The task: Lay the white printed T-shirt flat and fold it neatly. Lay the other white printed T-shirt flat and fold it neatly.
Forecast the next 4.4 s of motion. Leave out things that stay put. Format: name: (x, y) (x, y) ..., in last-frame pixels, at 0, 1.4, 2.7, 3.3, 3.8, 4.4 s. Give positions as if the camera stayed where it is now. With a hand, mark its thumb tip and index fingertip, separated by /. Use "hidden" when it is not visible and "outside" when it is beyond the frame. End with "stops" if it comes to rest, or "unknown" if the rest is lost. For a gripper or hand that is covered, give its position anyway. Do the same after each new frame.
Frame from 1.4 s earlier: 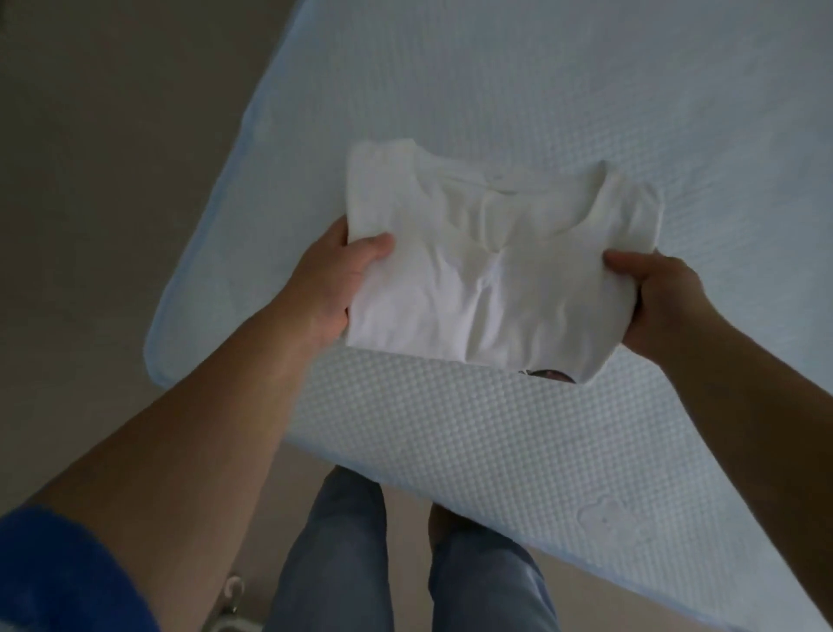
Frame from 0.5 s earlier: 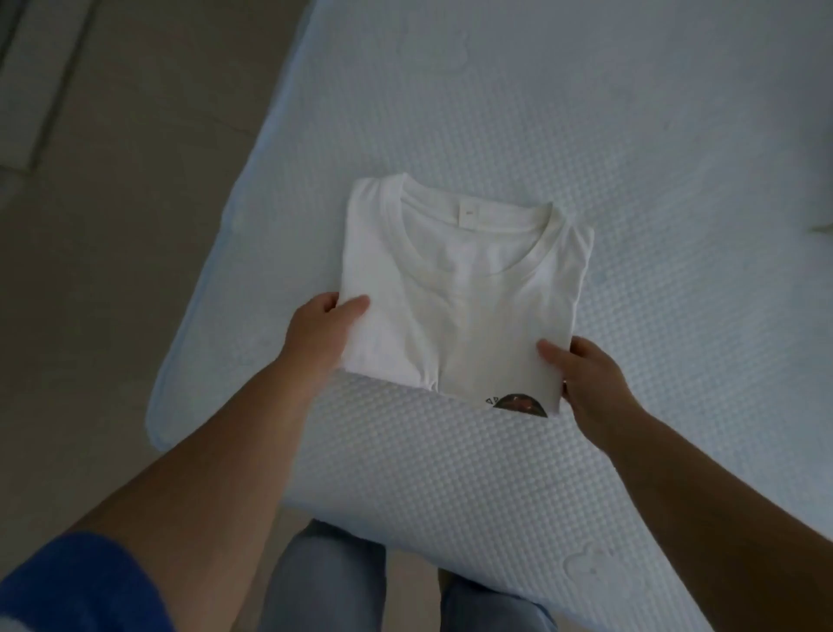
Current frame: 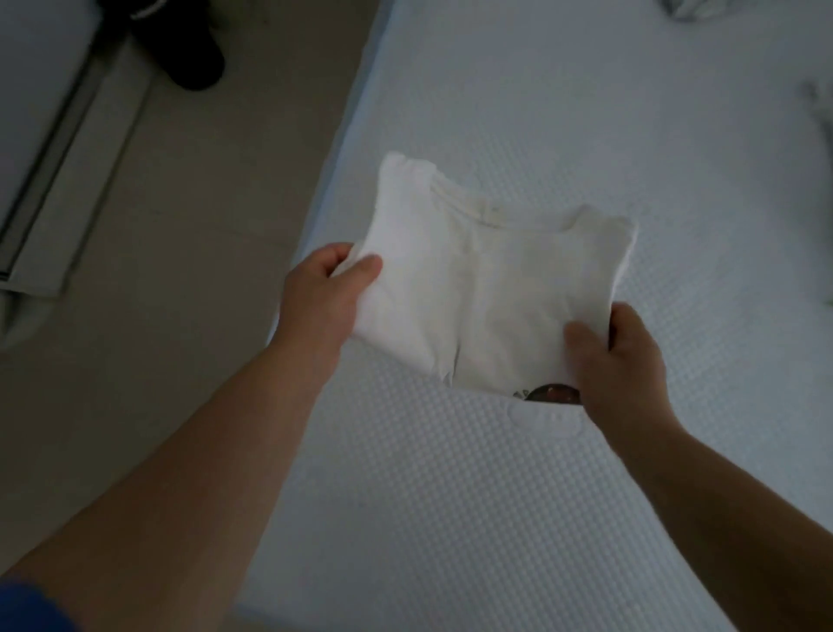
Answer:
white T-shirt with dark round print: (482, 293) (469, 212) stops
left hand: (387, 266)/(377, 266) (716, 399)/(711, 384) (791, 530)/(749, 425) unknown
right hand: (569, 328)/(570, 322) outside outside outside unknown

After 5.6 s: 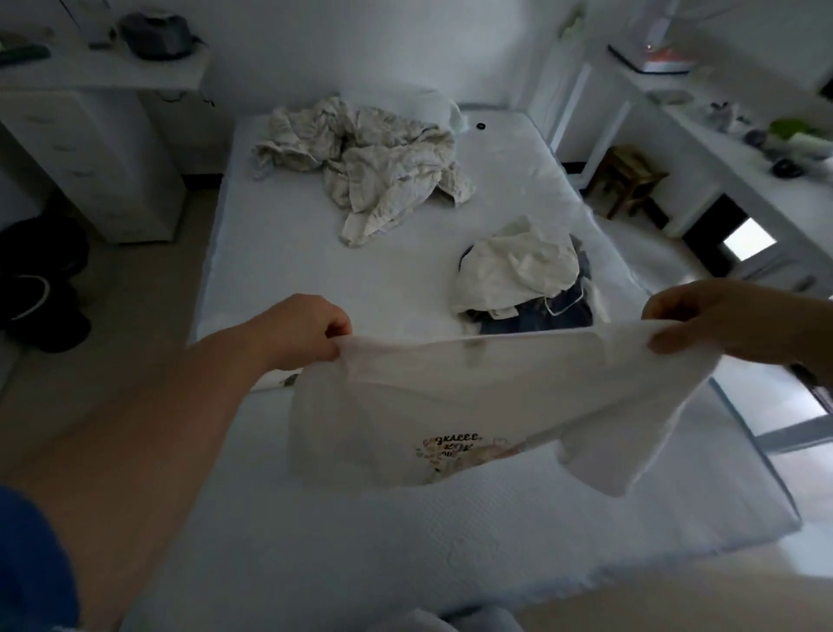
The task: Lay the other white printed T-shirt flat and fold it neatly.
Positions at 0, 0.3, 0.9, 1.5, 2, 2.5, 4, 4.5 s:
white T-shirt with pink picture and lettering: (488, 410) (567, 384) outside (652, 379) (454, 436) (409, 451) (429, 505) (432, 513)
left hand: (337, 349)/(343, 348) (482, 292)/(456, 308) outside/(832, 139) (531, 307)/(526, 300) (311, 402)/(313, 402) (280, 425)/(281, 413) (366, 598)/(369, 597) outside
right hand: (650, 355)/(643, 343) (769, 320)/(762, 331) outside (683, 448)/(690, 453) (399, 522)/(401, 531) (313, 573)/(317, 564) outside/(455, 629) outside

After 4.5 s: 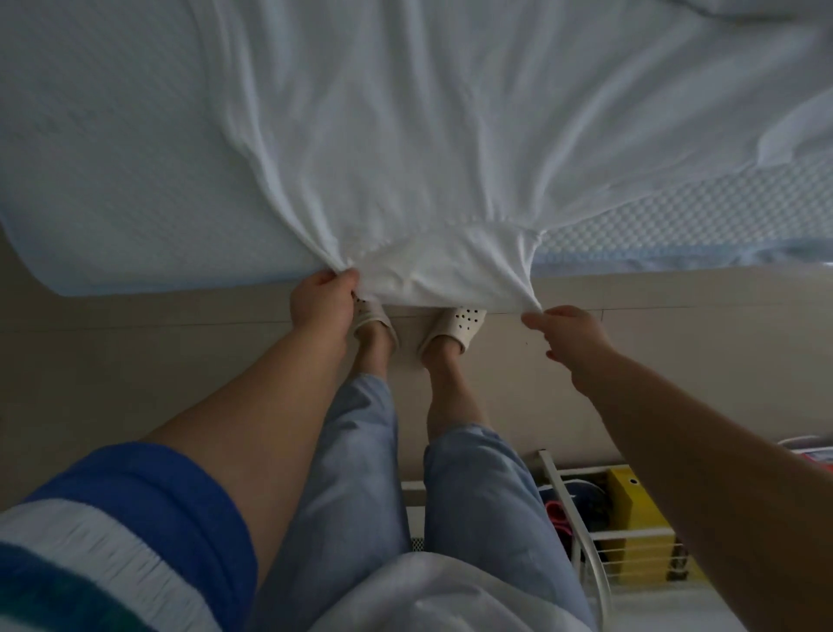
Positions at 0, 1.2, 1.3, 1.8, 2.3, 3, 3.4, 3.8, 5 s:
white T-shirt with pink picture and lettering: (521, 98) outside (628, 2) (606, 23) outside outside outside outside outside
left hand: (357, 273)/(359, 284) (566, 214)/(569, 184) (561, 210)/(562, 188) (522, 252)/(530, 240) (592, 161)/(583, 140) outside outside outside outside
right hand: (519, 316)/(528, 323) outside outside outside outside outside outside outside outside

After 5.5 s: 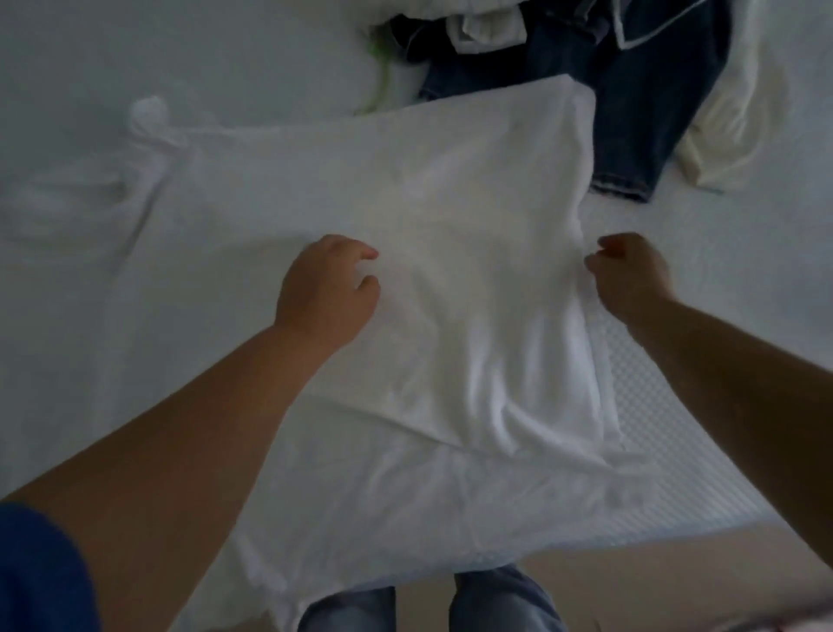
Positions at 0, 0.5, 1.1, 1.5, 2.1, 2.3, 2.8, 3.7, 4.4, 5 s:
white T-shirt with pink picture and lettering: (351, 358) (372, 303) (428, 283) (431, 297) (401, 271) (410, 411) (444, 389) (391, 427) (473, 460) (425, 263)
left hand: (367, 277)/(370, 251) (584, 315)/(573, 294) (582, 301)/(572, 306) (575, 299)/(573, 312) (591, 266)/(599, 261) (560, 277)/(578, 276) (620, 208)/(612, 205) (542, 357)/(537, 350) (642, 344)/(631, 334) (630, 248)/(629, 238)
right hand: (590, 253)/(599, 237) (596, 426)/(611, 431) (638, 462)/(638, 482) (627, 492)/(616, 490) (595, 434)/(592, 453) (574, 460)/(585, 460) (649, 461)/(651, 458) (625, 491)/(630, 488) (637, 505)/(662, 539) (636, 422)/(643, 404)

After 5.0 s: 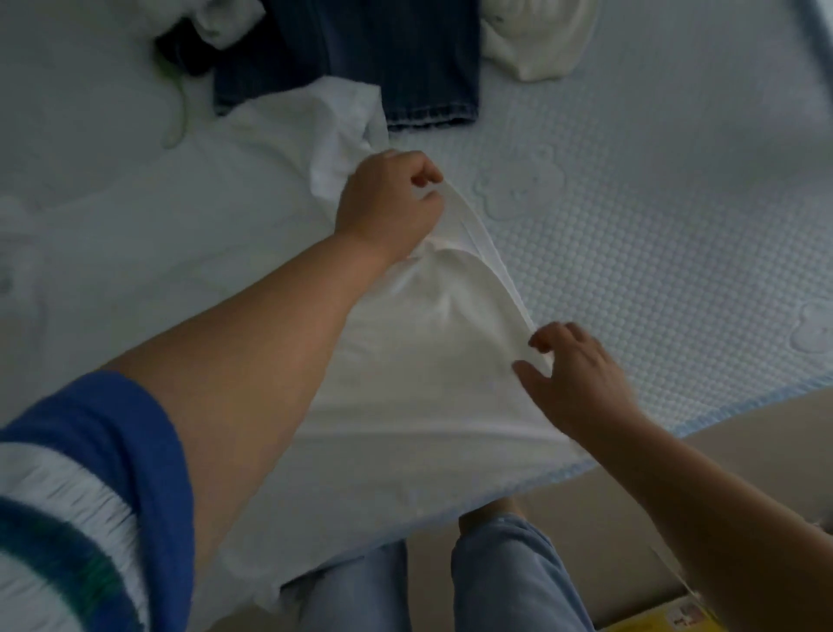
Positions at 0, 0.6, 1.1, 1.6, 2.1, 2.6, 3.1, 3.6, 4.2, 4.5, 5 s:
white T-shirt with pink picture and lettering: (208, 274) (241, 339) (192, 319) (220, 341) (206, 326) (216, 340) (250, 373) (276, 430) (265, 453) (265, 441) (178, 505)
left hand: (432, 186)/(437, 174) (251, 145)/(221, 109) (171, 132)/(161, 130) (227, 196)/(211, 173) (351, 262)/(317, 204) (389, 336)/(358, 276) (431, 417)/(415, 349) (353, 552)/(350, 522) (335, 596)/(325, 563) outside outside
right hand: (510, 357)/(524, 336) (324, 94)/(339, 102) (310, 9)/outside (384, 155)/(426, 137) (420, 165)/(438, 176) (454, 307)/(499, 278) (525, 384)/(556, 380) (564, 405)/(582, 397) (491, 514)/(492, 472) (355, 620)/(362, 582) (273, 610)/(276, 628)

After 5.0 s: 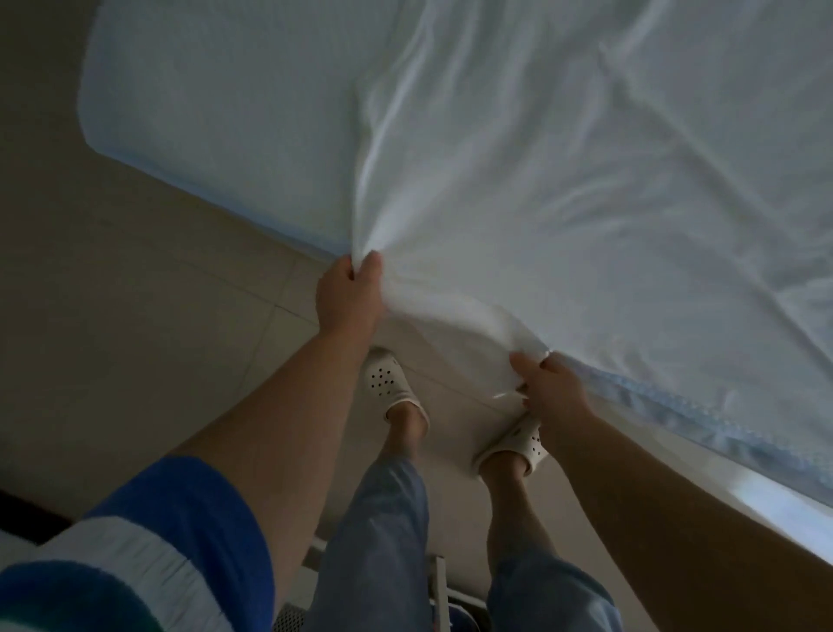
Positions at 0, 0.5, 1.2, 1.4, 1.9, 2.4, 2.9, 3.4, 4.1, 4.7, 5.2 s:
white T-shirt with pink picture and lettering: (625, 182) (669, 72) (592, 118) (649, 86) (645, 117) (683, 93) (709, 153) (722, 133) (705, 48) (667, 104) (663, 95)
left hand: (372, 252)/(375, 276) (366, 131)/(348, 168) (340, 76)/(324, 69) outside outside outside outside outside outside outside outside
right hand: (507, 356)/(512, 371) (451, 154)/(464, 166) outside outside outside (647, 10)/outside (664, 1)/outside outside outside outside outside

